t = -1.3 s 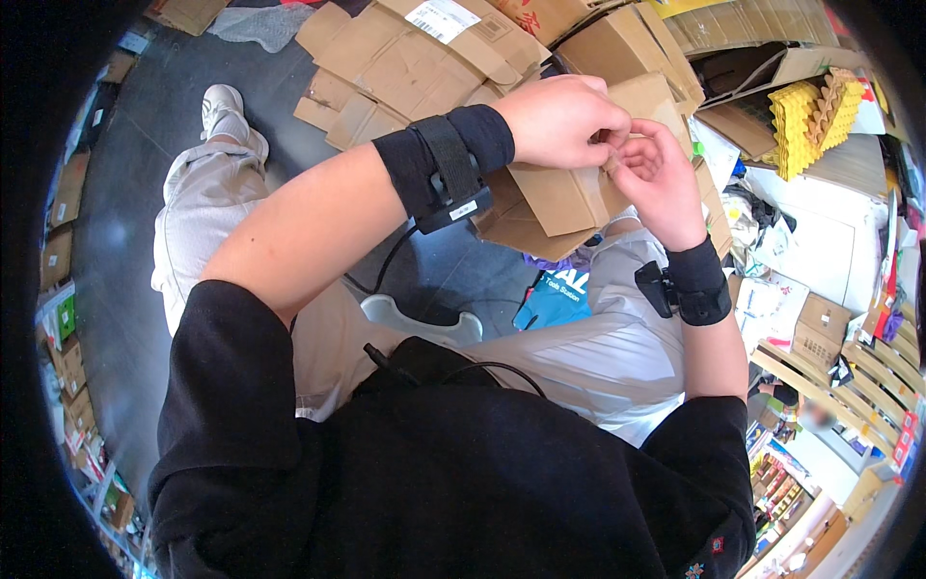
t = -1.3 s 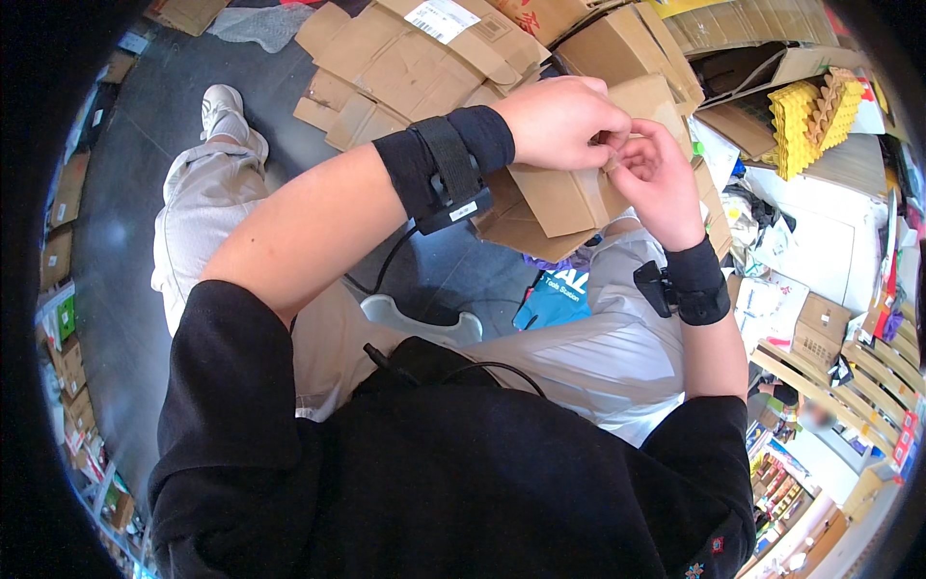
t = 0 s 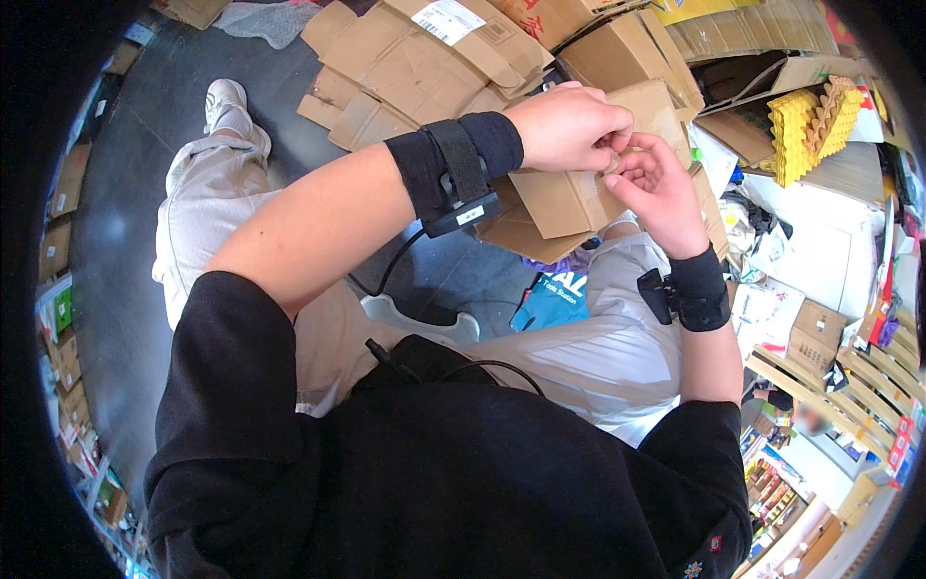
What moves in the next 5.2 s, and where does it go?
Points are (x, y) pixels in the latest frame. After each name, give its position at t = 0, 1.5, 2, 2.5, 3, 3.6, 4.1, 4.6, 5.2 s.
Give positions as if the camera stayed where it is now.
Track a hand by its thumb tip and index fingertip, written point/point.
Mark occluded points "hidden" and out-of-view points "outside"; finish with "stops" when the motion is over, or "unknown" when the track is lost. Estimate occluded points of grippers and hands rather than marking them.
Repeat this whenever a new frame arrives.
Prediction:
brown cardboard box with black print and white labels: (579, 181) (577, 159) (581, 153) (578, 140) (580, 139) (584, 141) (556, 128) (538, 120) (503, 61)
strip of brownish packing tape: (611, 166) (656, 135) (680, 110) (671, 111) (660, 107) (667, 102) (672, 104) hidden hidden
left hand: (610, 157)/(608, 146) (569, 158)/(597, 94) (549, 147)/(576, 101) (534, 145)/(562, 96) (536, 147)/(566, 99) (540, 147)/(569, 102) (518, 126)/(544, 77) (513, 156)/(485, 47) (350, 6)/(380, 22)
right hand: (610, 177)/(618, 143) (672, 127)/(669, 123) (698, 111)/(704, 105) (685, 111)/(685, 111) (668, 103)/(669, 103) (664, 120)/(670, 102) (688, 101)/(703, 87) (601, 122)/(619, 92) (658, 95)/(644, 103)

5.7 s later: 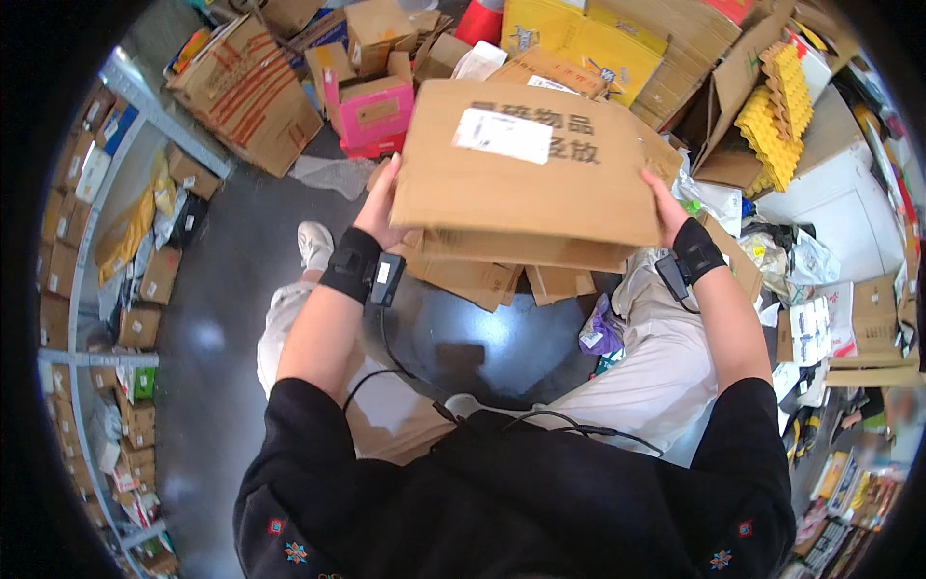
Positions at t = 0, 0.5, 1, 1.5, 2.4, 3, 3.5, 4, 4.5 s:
brown cardboard box with black print and white labels: (524, 174) (541, 170) (539, 172) (533, 168) (500, 140) (519, 147) (515, 113) (522, 155) (519, 185)
left hand: (392, 155)/(429, 160) (459, 195)/(426, 139) (420, 199)/(428, 170) (414, 193)/(417, 171) (387, 172)/(383, 154) (367, 144)/(420, 158) (435, 173)/(396, 127) (456, 235)/(443, 142) (452, 233)/(469, 158)
right hand: (646, 168)/(616, 179) (661, 168)/(627, 183) (672, 166)/(634, 180) (672, 160)/(635, 175) (637, 190)/(640, 155) (655, 180)/(654, 160) (662, 187)/(654, 156) (607, 209)/(622, 122) (613, 224)/(634, 199)

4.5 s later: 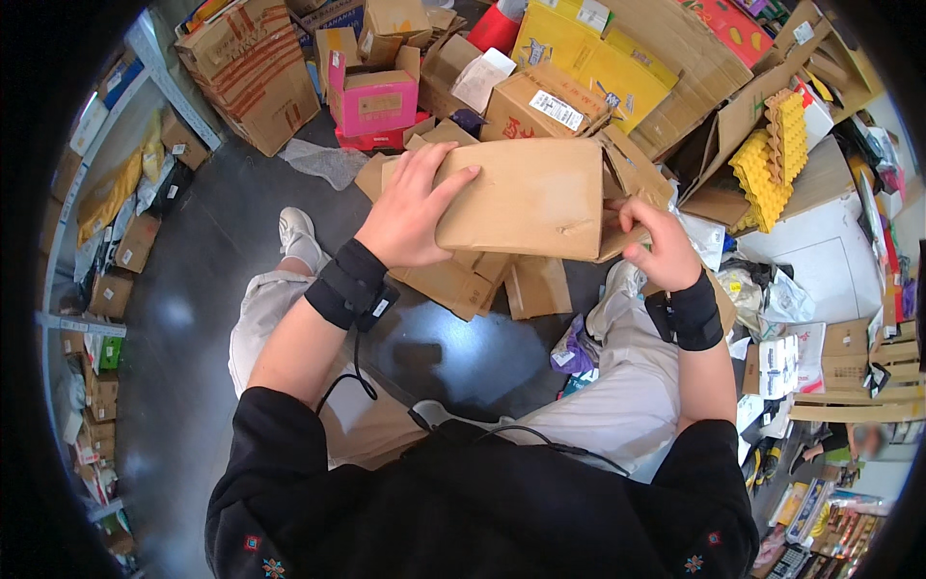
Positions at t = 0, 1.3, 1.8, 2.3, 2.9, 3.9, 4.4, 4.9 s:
brown cardboard box with black print and white labels: (521, 200) (535, 171) (513, 175) (520, 202) (528, 231) (520, 138) (495, 135) (527, 191)
left hand: (446, 239)/(476, 166) (435, 232)/(448, 143) (410, 224)/(425, 146) (415, 231)/(444, 169) (437, 260)/(472, 228) (389, 179)/(386, 154) (355, 157)/(360, 149) (347, 119)/(322, 102)
right hand: (608, 250)/(631, 228) (609, 235)/(672, 162) (629, 221)/(617, 191) (589, 216)/(600, 222) (591, 215)/(589, 205) (681, 186)/(657, 185) (624, 202)/(624, 185) (648, 216)/(656, 188)

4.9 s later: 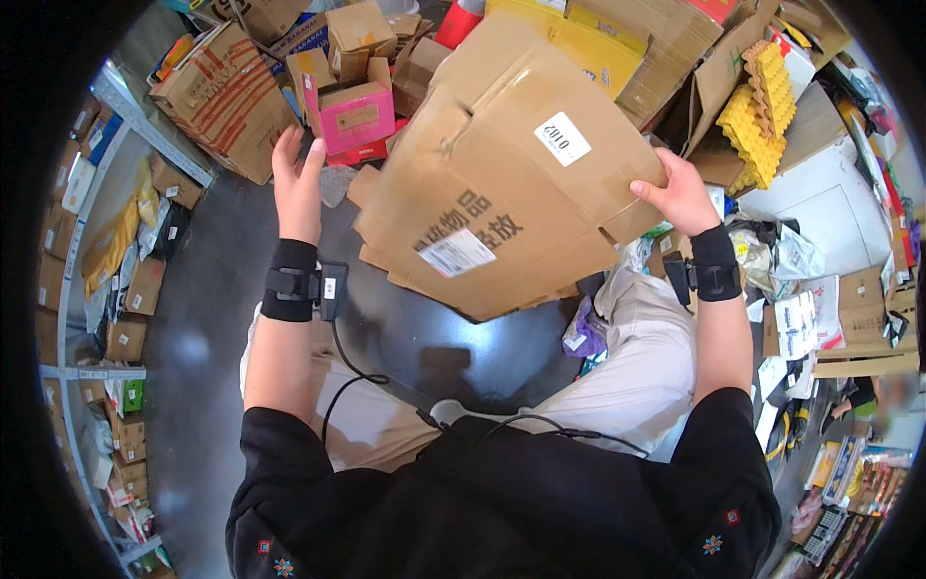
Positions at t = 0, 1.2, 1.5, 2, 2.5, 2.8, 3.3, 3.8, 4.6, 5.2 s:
brown cardboard box with black print and white labels: (506, 181) (497, 252) (499, 252) (500, 264) (494, 266) (494, 267) (496, 266) (499, 265) stops
left hand: (318, 141)/(294, 128) (462, 208)/(454, 197) (482, 214)/(472, 199) (487, 220)/(474, 204) (485, 219)/(472, 205) (482, 217)/(470, 204) (482, 213)/(467, 199) (488, 228)/(474, 211) (499, 243)/(486, 203) (492, 243)/(479, 210)
right hand: (632, 186)/(637, 157) (510, 261)/(531, 248) (497, 257)/(521, 249) (515, 251)/(525, 247) (513, 251)/(520, 245) (515, 248)/(521, 243) (508, 251)/(520, 243) (515, 249)/(522, 247) (522, 242)/(529, 240) (513, 248)/(532, 239)

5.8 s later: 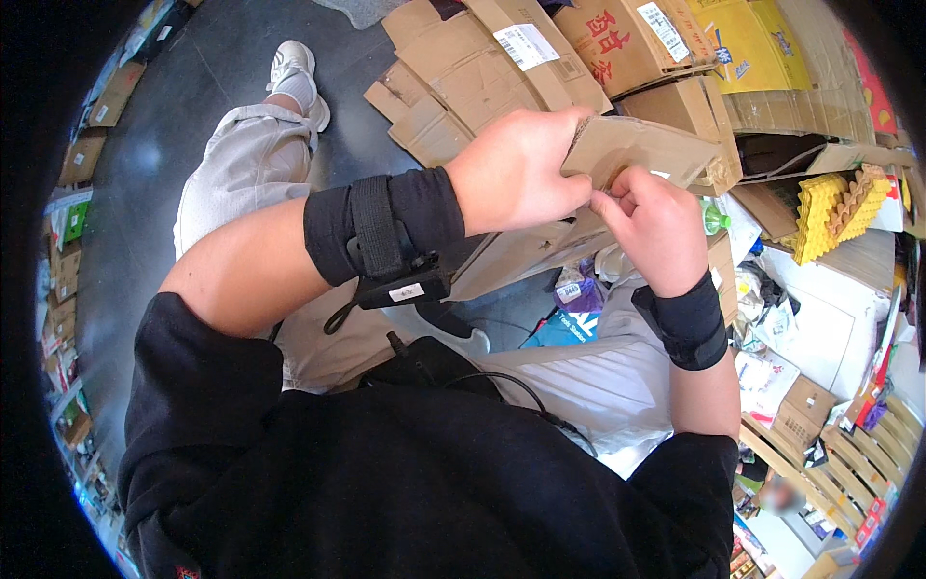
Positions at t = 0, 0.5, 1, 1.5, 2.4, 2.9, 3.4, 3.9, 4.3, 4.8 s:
brown cardboard box with black print and white labels: (582, 206) (580, 213) (582, 216) (569, 203) (564, 203) (568, 194) (566, 195) (566, 182) (577, 204) (580, 202)
strip of brownish packing tape: (605, 179) (607, 182) (607, 188) (624, 187) (621, 172) (651, 159) (667, 160) (699, 167) (722, 172) (713, 183)
left hand: (580, 179)/(586, 132) (578, 182)/(587, 139) (587, 190)/(584, 142) (567, 167)/(569, 127) (567, 155)/(562, 119) (563, 141)/(554, 113) (548, 129)/(544, 103) (552, 125)/(537, 104) (552, 133)/(542, 106) (552, 134)/(544, 109)
right hand: (592, 197)/(624, 198) (599, 196)/(620, 205) (604, 205)/(617, 210) (628, 199)/(637, 209) (600, 187)/(639, 141) (651, 173)/(668, 132) (675, 183)/(686, 135) (539, 259)/(516, 229) (724, 192)/(723, 150) (720, 190)/(724, 193)

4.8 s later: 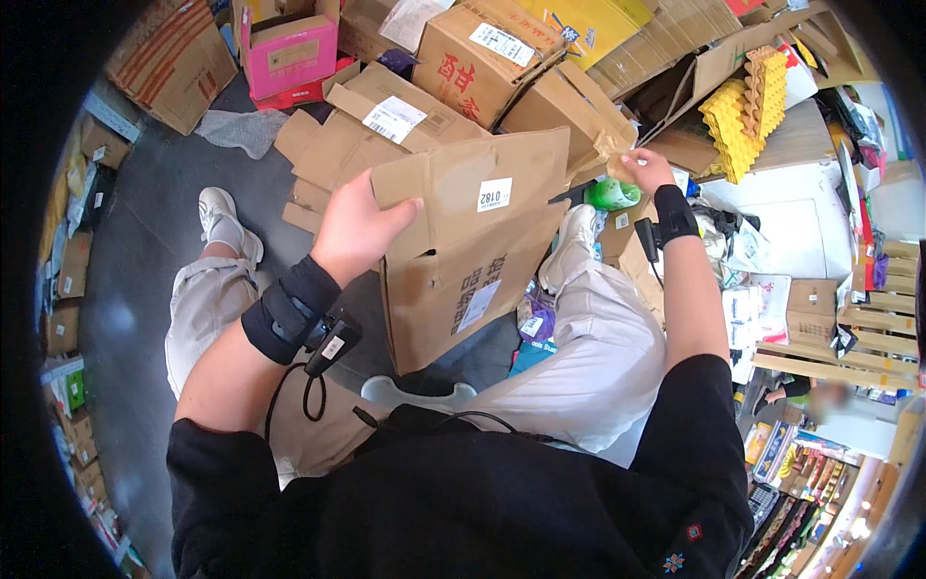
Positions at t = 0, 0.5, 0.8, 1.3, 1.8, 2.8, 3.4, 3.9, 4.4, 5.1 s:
brown cardboard box with black print and white labels: (466, 243) (466, 227) (468, 227) (468, 226) (470, 228) (472, 229) (465, 234) (464, 199) (494, 136) (389, 241)
left hand: (415, 200)/(405, 180) (409, 206)/(399, 188) (412, 205)/(404, 184) (412, 206)/(404, 185) (412, 209)/(405, 188) (418, 209)/(410, 190) (407, 204)/(402, 184) (371, 162)/(379, 136) (250, 152)/(303, 101) (391, 181)/(382, 167)
right hand: (620, 158)/(626, 159) (608, 151)/(617, 149) (605, 151)/(612, 150) (601, 146)/(619, 144) (604, 143)/(636, 149) (606, 139)/(619, 154) (617, 113)/(650, 125) (582, 146)/(599, 116) (634, 137)/(645, 98) (471, 202)/(456, 154)

